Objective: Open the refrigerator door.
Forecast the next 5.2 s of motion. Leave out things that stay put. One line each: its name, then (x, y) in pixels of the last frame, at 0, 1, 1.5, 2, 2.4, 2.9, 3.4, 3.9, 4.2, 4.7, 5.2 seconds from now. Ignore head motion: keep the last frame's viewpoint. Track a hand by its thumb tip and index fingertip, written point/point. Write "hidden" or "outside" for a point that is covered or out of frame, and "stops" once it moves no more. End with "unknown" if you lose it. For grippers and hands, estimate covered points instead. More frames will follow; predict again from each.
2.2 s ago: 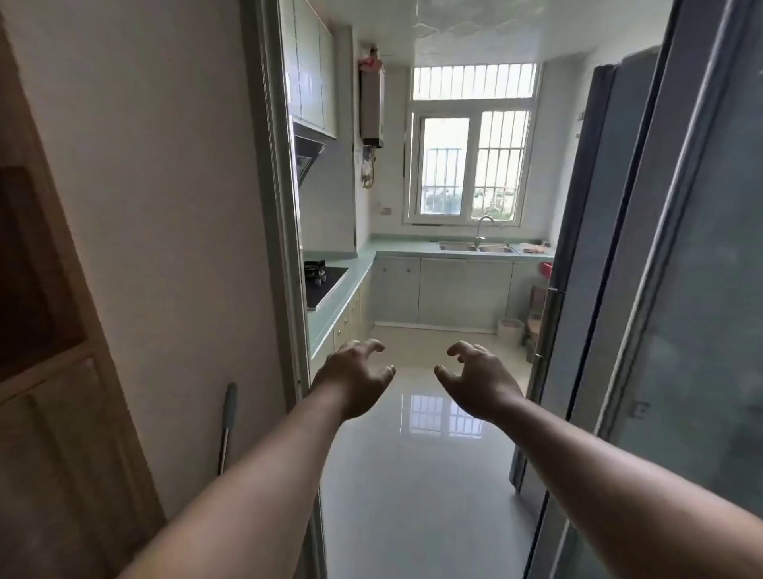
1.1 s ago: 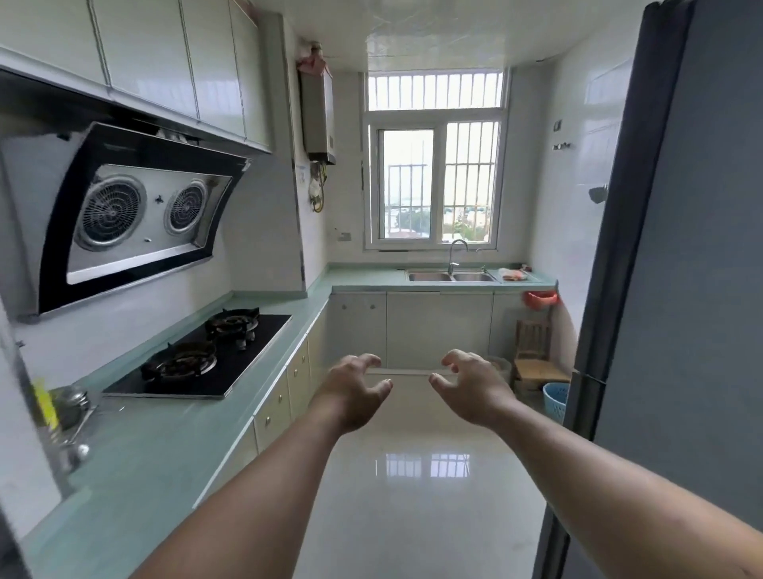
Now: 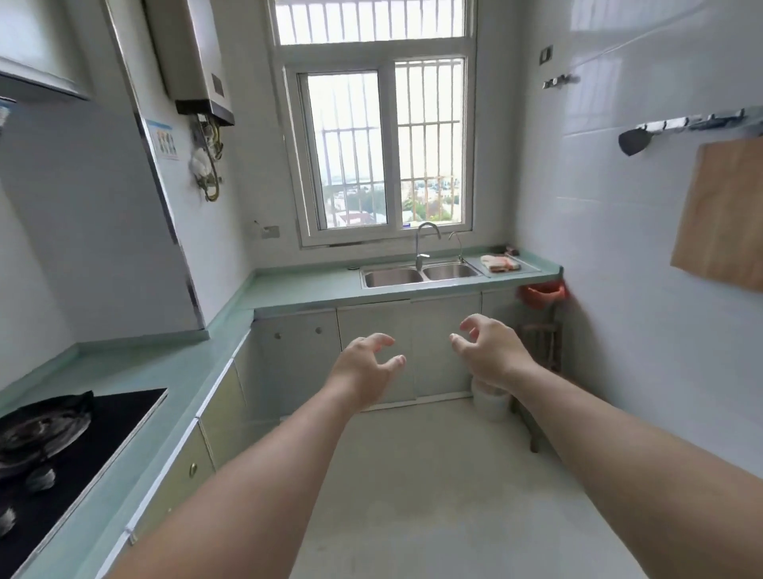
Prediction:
left hand: (403, 355)/(396, 341) (476, 250)/(478, 248) (625, 252)/(639, 250) outside outside outside outside outside outside outside outside
right hand: (449, 334)/(458, 328) (517, 244)/(531, 246) (664, 265)/(697, 272) outside outside outside outside outside outside outside outside

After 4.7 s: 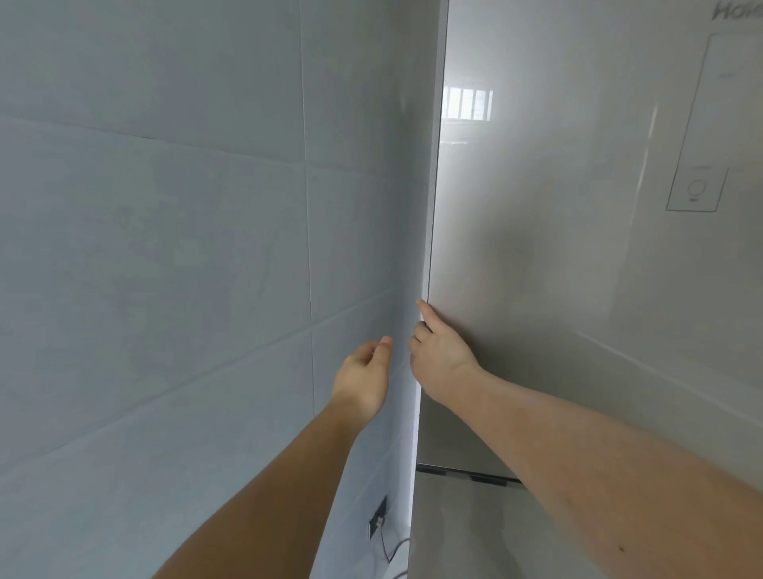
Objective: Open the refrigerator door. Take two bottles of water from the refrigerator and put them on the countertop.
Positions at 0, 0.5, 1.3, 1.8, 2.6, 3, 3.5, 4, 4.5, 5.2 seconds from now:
upper refrigerator door: (602, 233) (639, 250) outside outside outside outside outside stops
left hand: (384, 337)/(388, 337) (392, 346)/(401, 349) outside unknown
right hand: (428, 376)/(419, 351) (427, 420)/(410, 363) outside unknown

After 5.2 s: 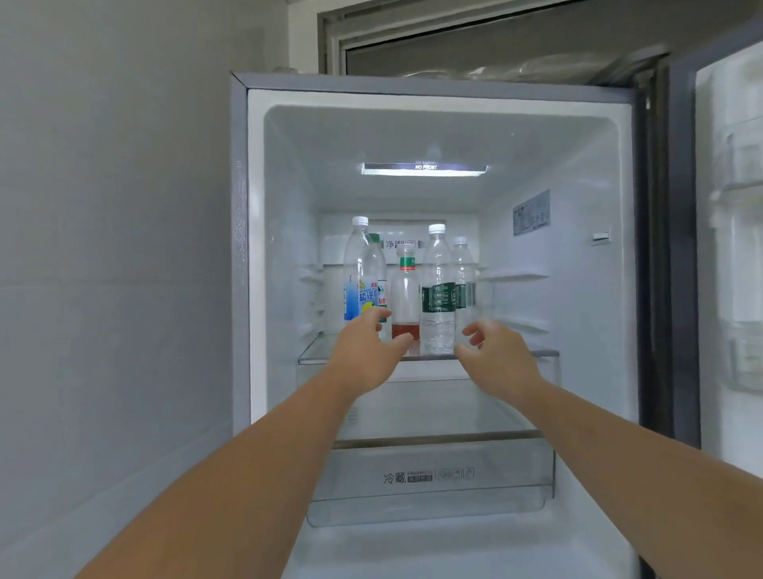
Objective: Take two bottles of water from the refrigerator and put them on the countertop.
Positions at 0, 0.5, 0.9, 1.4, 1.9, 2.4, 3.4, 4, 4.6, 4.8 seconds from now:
blue-label water bottle: (360, 281) (360, 281) (360, 281) (364, 282) (376, 265) (389, 279) hidden hidden hidden hidden
white-capped water bottle with dark green label: (438, 290) (438, 290) (438, 290) (436, 285) (437, 282) (456, 281) hidden hidden hidden hidden
left hand: (411, 331)/(393, 307) (436, 309)/(415, 296) (417, 301)/(408, 294) (392, 296)/(348, 275) (391, 297)/(366, 282) (415, 321)/(383, 298) unknown
right hand: (459, 339)/(463, 328) (439, 311)/(458, 303) (421, 307)/(439, 304) (421, 307)/(437, 302) (421, 305)/(436, 301) (429, 318)/(449, 305) unknown

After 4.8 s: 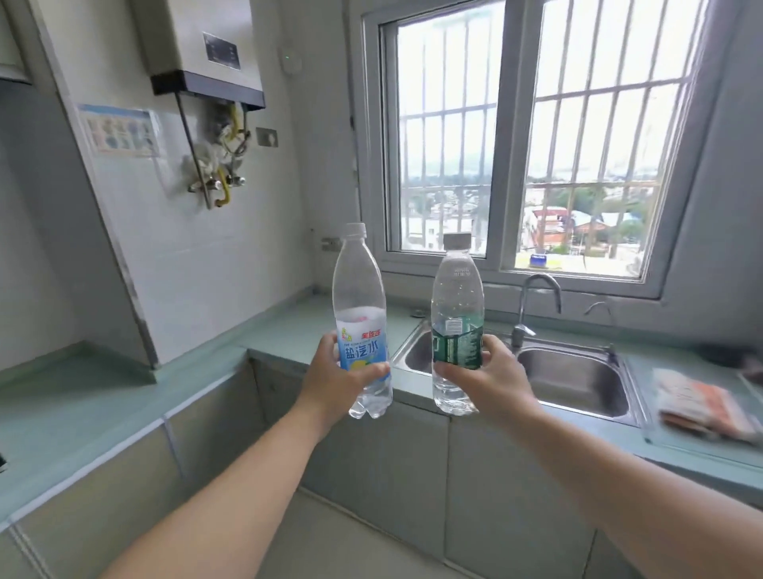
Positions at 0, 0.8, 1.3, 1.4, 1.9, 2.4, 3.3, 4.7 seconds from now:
blue-label water bottle: (360, 322) (368, 302) (333, 293) (333, 289) (334, 289) (340, 297) (330, 292) (330, 282)
white-capped water bottle with dark green label: (457, 326) (426, 293) (376, 279) (373, 279) (366, 281) (361, 292) (350, 292) (347, 284)
left hand: (386, 369)/(363, 344) (385, 330)/(366, 315) (344, 313)/(331, 303) (343, 309)/(332, 300) (342, 305)/(332, 299) (347, 313)/(340, 308) (336, 306)/(330, 301) (352, 294)/(350, 293)
right hand: (435, 367)/(454, 346) (415, 323)/(428, 310) (369, 302)/(382, 293) (366, 301)/(380, 293) (361, 300)/(371, 293) (356, 311)/(367, 306) (345, 309)/(355, 305) (370, 284)/(381, 285)

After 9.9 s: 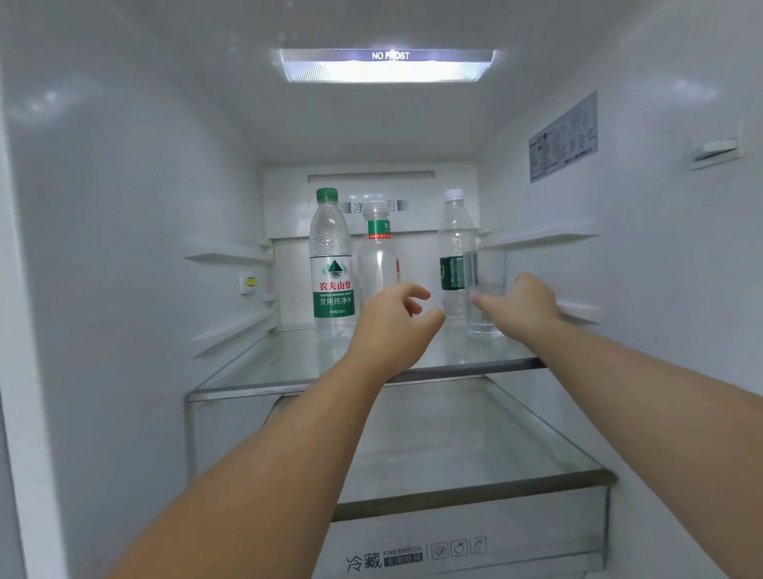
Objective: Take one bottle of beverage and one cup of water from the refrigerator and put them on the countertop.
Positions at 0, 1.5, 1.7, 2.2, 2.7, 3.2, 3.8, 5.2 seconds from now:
bottle of amber tea: (378, 265) (385, 269) (390, 269) (390, 272) (390, 271) (391, 244) (407, 284) hidden
clear glass cup: (484, 293) (464, 298) (463, 298) (460, 298) (461, 296) (455, 290) (507, 318) hidden
left hand: (435, 307)/(431, 290) (409, 281)/(371, 273) (415, 281)/(369, 271) (413, 286)/(377, 282) (414, 291)/(381, 280) (423, 267)/(383, 259) (444, 315)/(394, 289) unknown
right hand: (474, 293)/(507, 296) (447, 304)/(465, 301) (447, 305)/(463, 299) (444, 305)/(465, 299) (444, 311)/(474, 298) (435, 305)/(464, 286) (472, 346)/(517, 310) unknown

